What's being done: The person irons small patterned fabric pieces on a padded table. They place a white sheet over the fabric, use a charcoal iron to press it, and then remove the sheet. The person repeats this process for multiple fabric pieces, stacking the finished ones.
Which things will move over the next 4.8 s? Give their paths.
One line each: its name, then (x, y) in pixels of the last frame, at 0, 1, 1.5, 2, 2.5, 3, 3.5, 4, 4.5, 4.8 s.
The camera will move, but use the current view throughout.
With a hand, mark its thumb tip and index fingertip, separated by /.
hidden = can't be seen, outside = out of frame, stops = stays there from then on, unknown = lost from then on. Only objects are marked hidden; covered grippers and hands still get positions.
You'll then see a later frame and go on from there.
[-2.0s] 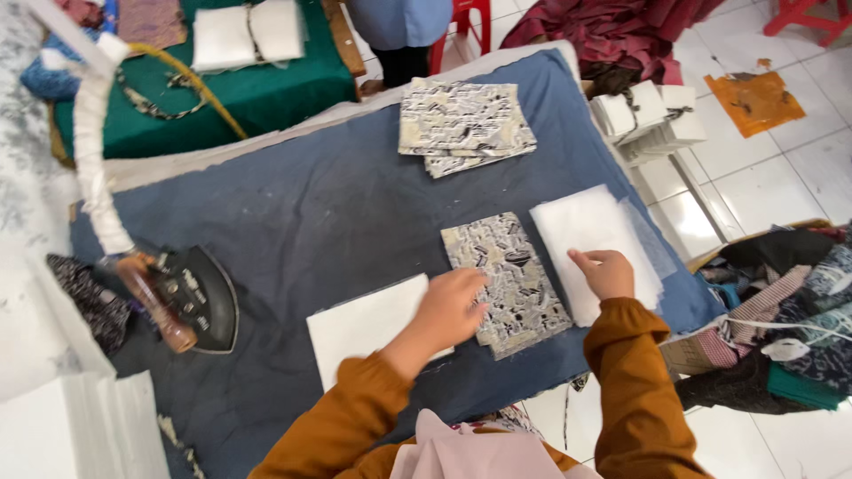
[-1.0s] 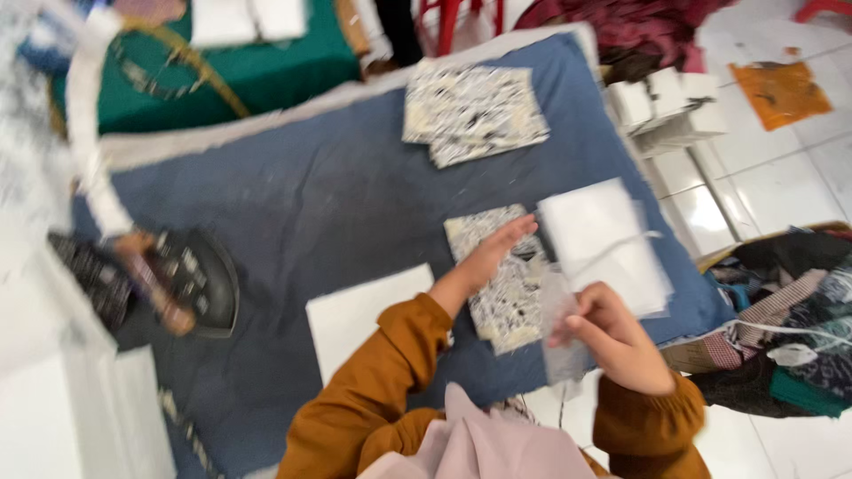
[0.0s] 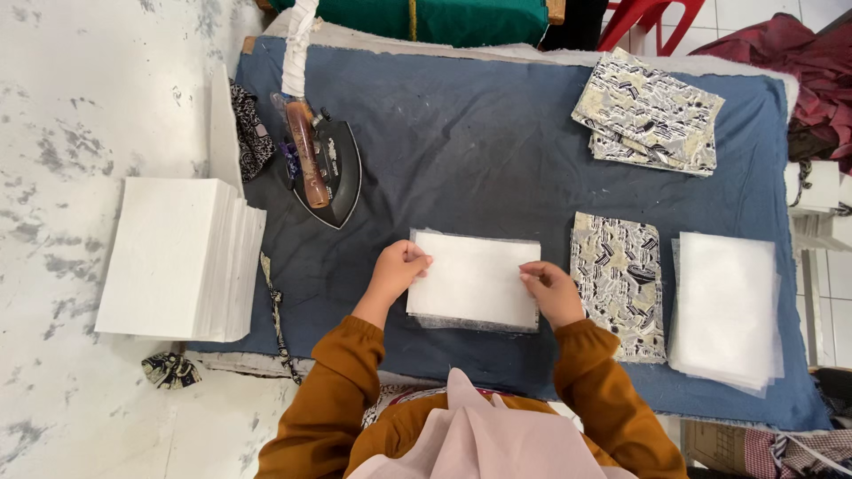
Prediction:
patterned fabric piece: (618, 286) (618, 286) (626, 284) (623, 280) (706, 297) (512, 347) (469, 279) (472, 277) (492, 241) (476, 268)
left hand: (429, 259)/(423, 259) (437, 260)/(429, 238) (466, 276)/(453, 239) (549, 305)/(555, 272) (585, 313)/(589, 291) (479, 353)/(512, 328) (417, 254)/(414, 258) (421, 252)/(415, 254) (411, 252)/(421, 247) (418, 267)/(417, 272)
right hand: (521, 278)/(521, 270) (507, 286)/(523, 256) (572, 277)/(587, 269) (598, 274)/(605, 280) (700, 309)/(703, 300) (521, 363)/(503, 353) (524, 271)/(530, 258) (525, 262)/(536, 256) (570, 271)/(560, 263) (527, 293)/(529, 291)

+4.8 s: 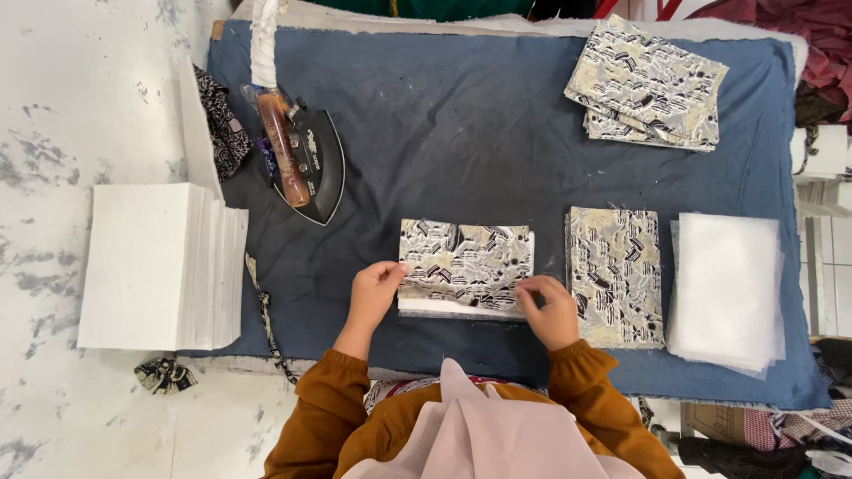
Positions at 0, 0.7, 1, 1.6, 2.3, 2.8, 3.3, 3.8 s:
stiff white sheet: (134, 266) (134, 266) (134, 266) (134, 266) (140, 266) (138, 265) (150, 262) (320, 239)
left hand: (406, 266)/(406, 270) (412, 272)/(409, 258) (411, 275)/(406, 261) (466, 271)/(468, 241) (133, 303)/(56, 340) (137, 306)/(61, 352) (131, 307)/(89, 338) (261, 282)/(236, 287)
right hand: (520, 290)/(522, 288) (520, 289)/(523, 277) (522, 288)/(525, 274) (472, 275)/(478, 240) (476, 281)/(485, 243) (479, 283)/(490, 244) (483, 281)/(497, 243) (531, 261)/(530, 240)

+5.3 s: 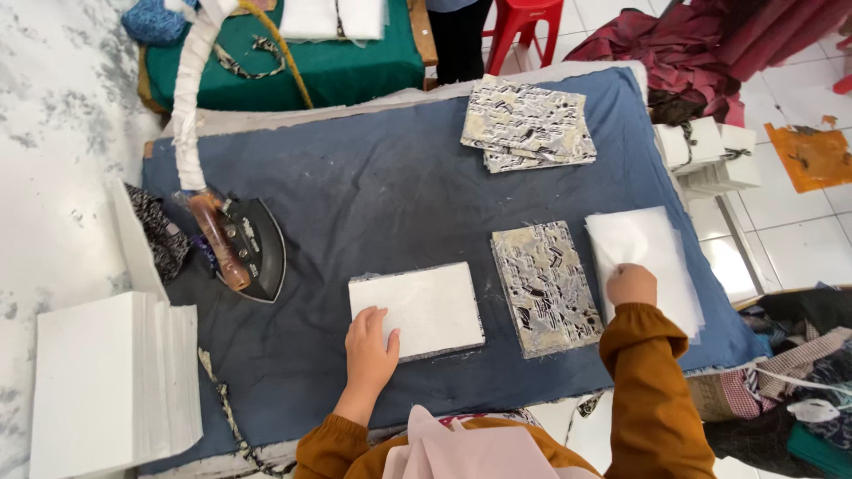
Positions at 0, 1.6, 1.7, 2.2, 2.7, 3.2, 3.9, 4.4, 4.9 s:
translucent thin sheet: (642, 266) (774, 371) (752, 358) (660, 366) (696, 426) (668, 366) (568, 367) (465, 392) (440, 406)
left hand: (395, 331)/(384, 310) (593, 315)/(625, 295) (594, 314)/(626, 294) (612, 316)/(637, 295) (604, 302)/(632, 279) (602, 315)/(631, 284) (499, 293)/(516, 281) (442, 367)/(467, 356) (430, 409)/(427, 403)
right hand: (614, 267)/(614, 268) outside (833, 347)/outside (651, 388)/(663, 396) (728, 440)/(739, 451) (664, 337)/(679, 337) (569, 363)/(562, 331) (483, 382)/(497, 334) (479, 449)/(510, 401)

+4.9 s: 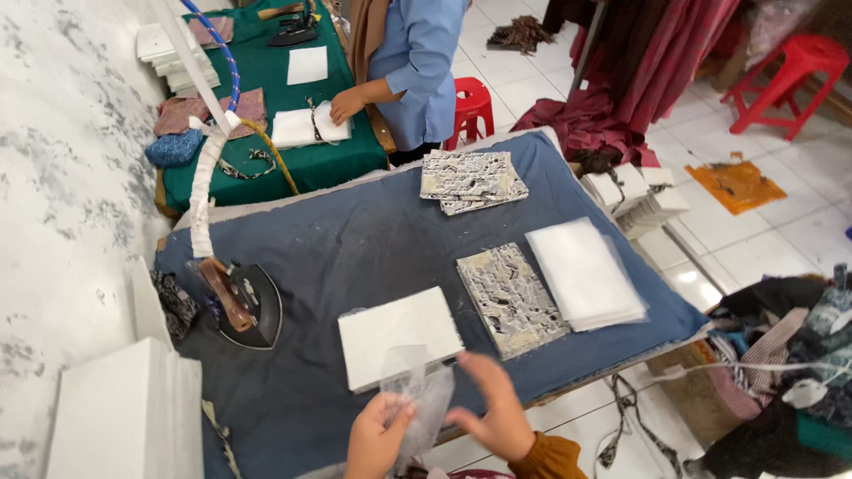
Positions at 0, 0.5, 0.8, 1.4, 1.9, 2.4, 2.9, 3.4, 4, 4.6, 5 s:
translucent thin sheet: (418, 397) outside outside outside outside outside outside outside hidden hidden hidden
left hand: (412, 408)/(410, 404) (519, 454)/(518, 458) outside outside outside outside outside outside outside/(420, 471) (416, 411)/(418, 394) (513, 345)/(518, 332)
right hand: (450, 416)/(466, 362) outside outside/(574, 463) (548, 461)/(536, 448) (538, 442)/(528, 425) (551, 432)/(541, 420) (568, 418)/(560, 405) (658, 353)/(659, 345) (582, 308)/(576, 304) (587, 306)/(581, 297) (594, 291)/(605, 290)

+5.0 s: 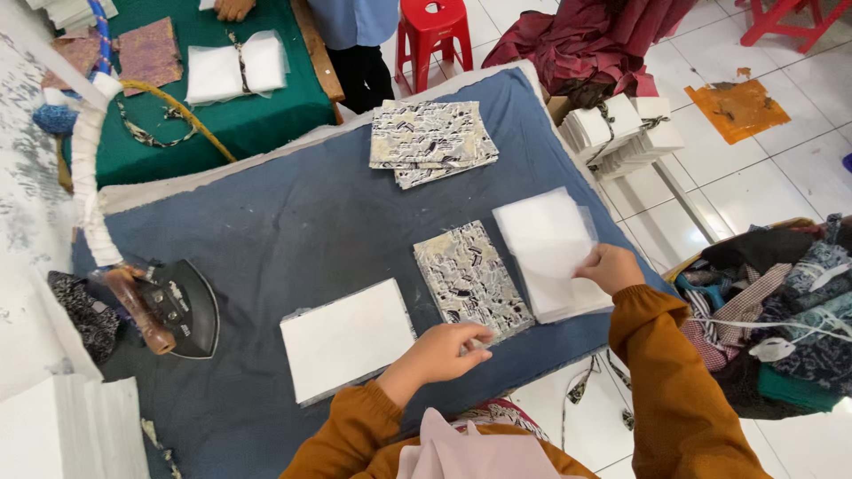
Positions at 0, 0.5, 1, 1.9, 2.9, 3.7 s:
translucent thin sheet: (550, 253) (571, 260) (577, 257) (619, 240) (548, 265) (542, 251)
left hand: (484, 356)/(490, 337) (558, 273)/(562, 252) (574, 261)/(582, 248) (571, 285)/(563, 242) (517, 259)/(510, 258) (525, 254)/(523, 248)
right hand: (577, 273)/(589, 272) (585, 249)/(576, 252) (571, 261)/(576, 260) (671, 264)/(662, 257) (577, 248)/(587, 240) (540, 272)/(544, 264)

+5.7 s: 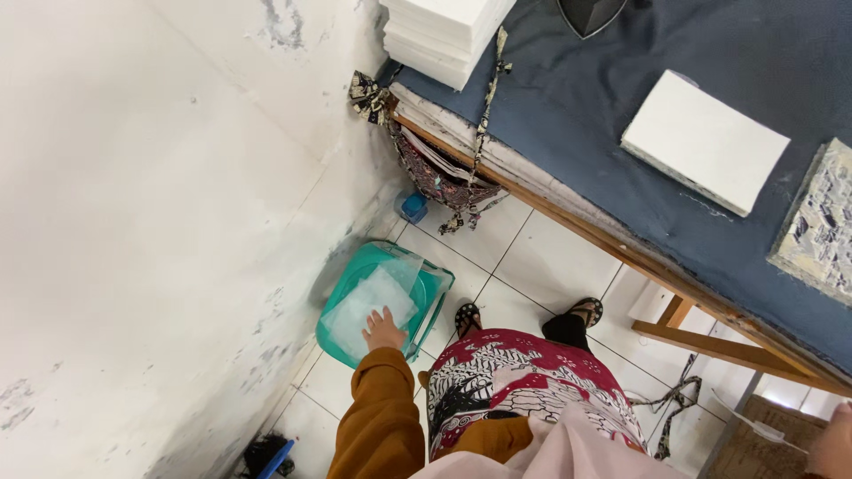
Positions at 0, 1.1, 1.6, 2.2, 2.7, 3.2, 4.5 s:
translucent thin sheet: hidden outside (848, 330) outside outside outside outside
left hand: (405, 330)/(382, 303) (722, 337)/(734, 316) (748, 349)/(762, 343) (821, 345)/outside (819, 356)/(851, 323) (829, 357)/outside outside
right hand: (839, 389)/(839, 383) (811, 335)/(803, 339) (797, 334)/(816, 351) (840, 327)/outside outside outside outside

